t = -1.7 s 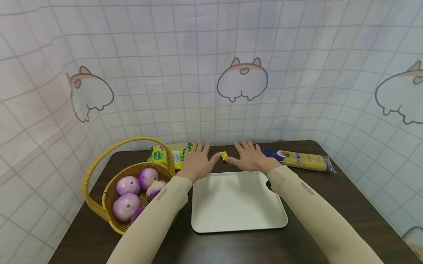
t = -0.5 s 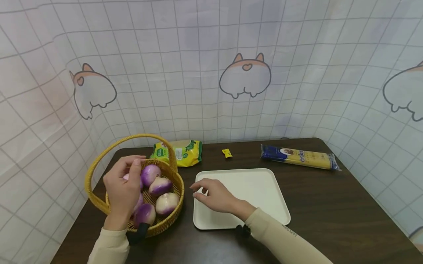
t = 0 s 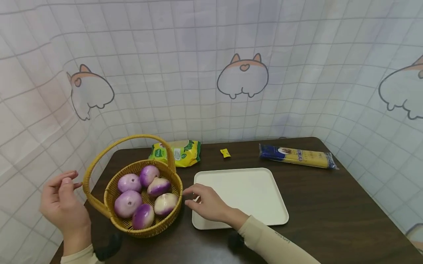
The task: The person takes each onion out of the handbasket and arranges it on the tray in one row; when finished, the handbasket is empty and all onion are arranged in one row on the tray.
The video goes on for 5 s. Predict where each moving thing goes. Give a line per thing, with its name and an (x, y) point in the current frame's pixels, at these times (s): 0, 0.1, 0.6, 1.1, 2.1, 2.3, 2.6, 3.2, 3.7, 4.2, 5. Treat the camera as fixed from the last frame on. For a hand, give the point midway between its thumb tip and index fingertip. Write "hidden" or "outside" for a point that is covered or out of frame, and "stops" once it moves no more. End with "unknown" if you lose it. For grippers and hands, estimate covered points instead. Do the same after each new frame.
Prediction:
white and purple onion: (165, 204) (165, 204) (165, 204) (165, 204) (164, 204) (164, 205) (163, 204) (166, 194) (166, 193) (180, 180) (205, 175)
left hand: (79, 172) (77, 172) (107, 181) (119, 181) stops
right hand: (184, 196) (182, 195) (176, 198) (169, 195) (165, 199) (165, 199) (164, 198) (165, 190) (167, 188) (180, 176) (204, 170)

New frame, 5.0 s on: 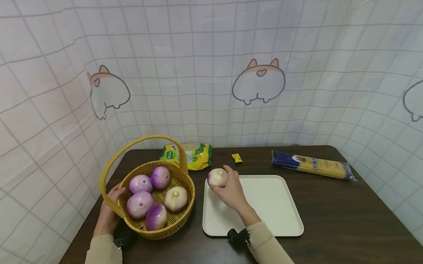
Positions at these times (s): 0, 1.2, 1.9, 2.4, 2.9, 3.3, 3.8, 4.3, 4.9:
right hand: (216, 174) (219, 180) (220, 179) (220, 179) (220, 178) (216, 172) (202, 178) (188, 191) (183, 193)

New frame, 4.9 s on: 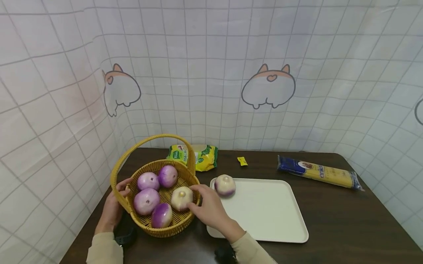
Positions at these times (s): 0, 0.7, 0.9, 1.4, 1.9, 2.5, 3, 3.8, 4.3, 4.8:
white and purple onion: (182, 199) (181, 199) (181, 198) (181, 199) (180, 200) (179, 198) (182, 193) (195, 187) (209, 186) (222, 180)
right hand: (189, 193) (183, 193) (183, 192) (181, 195) (180, 195) (180, 194) (183, 189) (196, 182) (208, 181) (221, 175)

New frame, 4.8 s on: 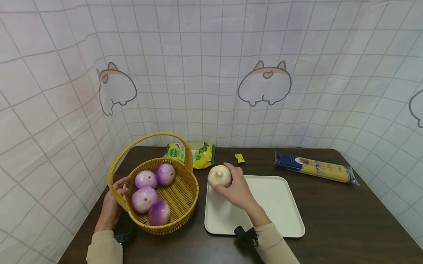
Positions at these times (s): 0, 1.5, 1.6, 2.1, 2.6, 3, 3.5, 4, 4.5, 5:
white and purple onion: (219, 177) (249, 174) (249, 175) (252, 178) (250, 182) (248, 183) stops
right hand: (218, 172) (247, 169) (248, 170) (250, 172) (248, 176) (247, 177) (247, 177) (246, 177) (247, 177) (249, 173)

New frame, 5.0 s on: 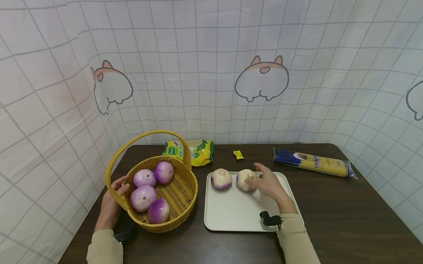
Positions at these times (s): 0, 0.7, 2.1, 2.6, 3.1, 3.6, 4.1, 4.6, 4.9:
right hand: (248, 169) (246, 160) (202, 179) (190, 187) (171, 198) (162, 202) (157, 207) (156, 204) (157, 200)

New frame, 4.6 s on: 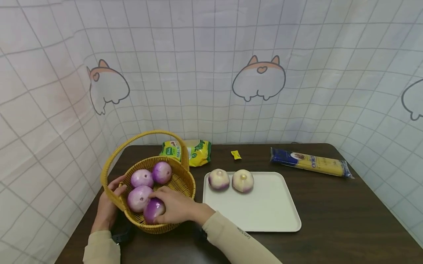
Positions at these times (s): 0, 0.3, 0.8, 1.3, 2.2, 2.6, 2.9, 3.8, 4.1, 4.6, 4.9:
purple onion with white end: (155, 211) (155, 207) (160, 202) (163, 203) (179, 196) (188, 193) (199, 189) (221, 173) (227, 170) (243, 166) (247, 166)
right hand: (153, 205) (155, 201) (161, 198) (162, 201) (177, 193) (188, 189) (196, 186) (221, 171) (228, 168) (242, 163) (246, 164)

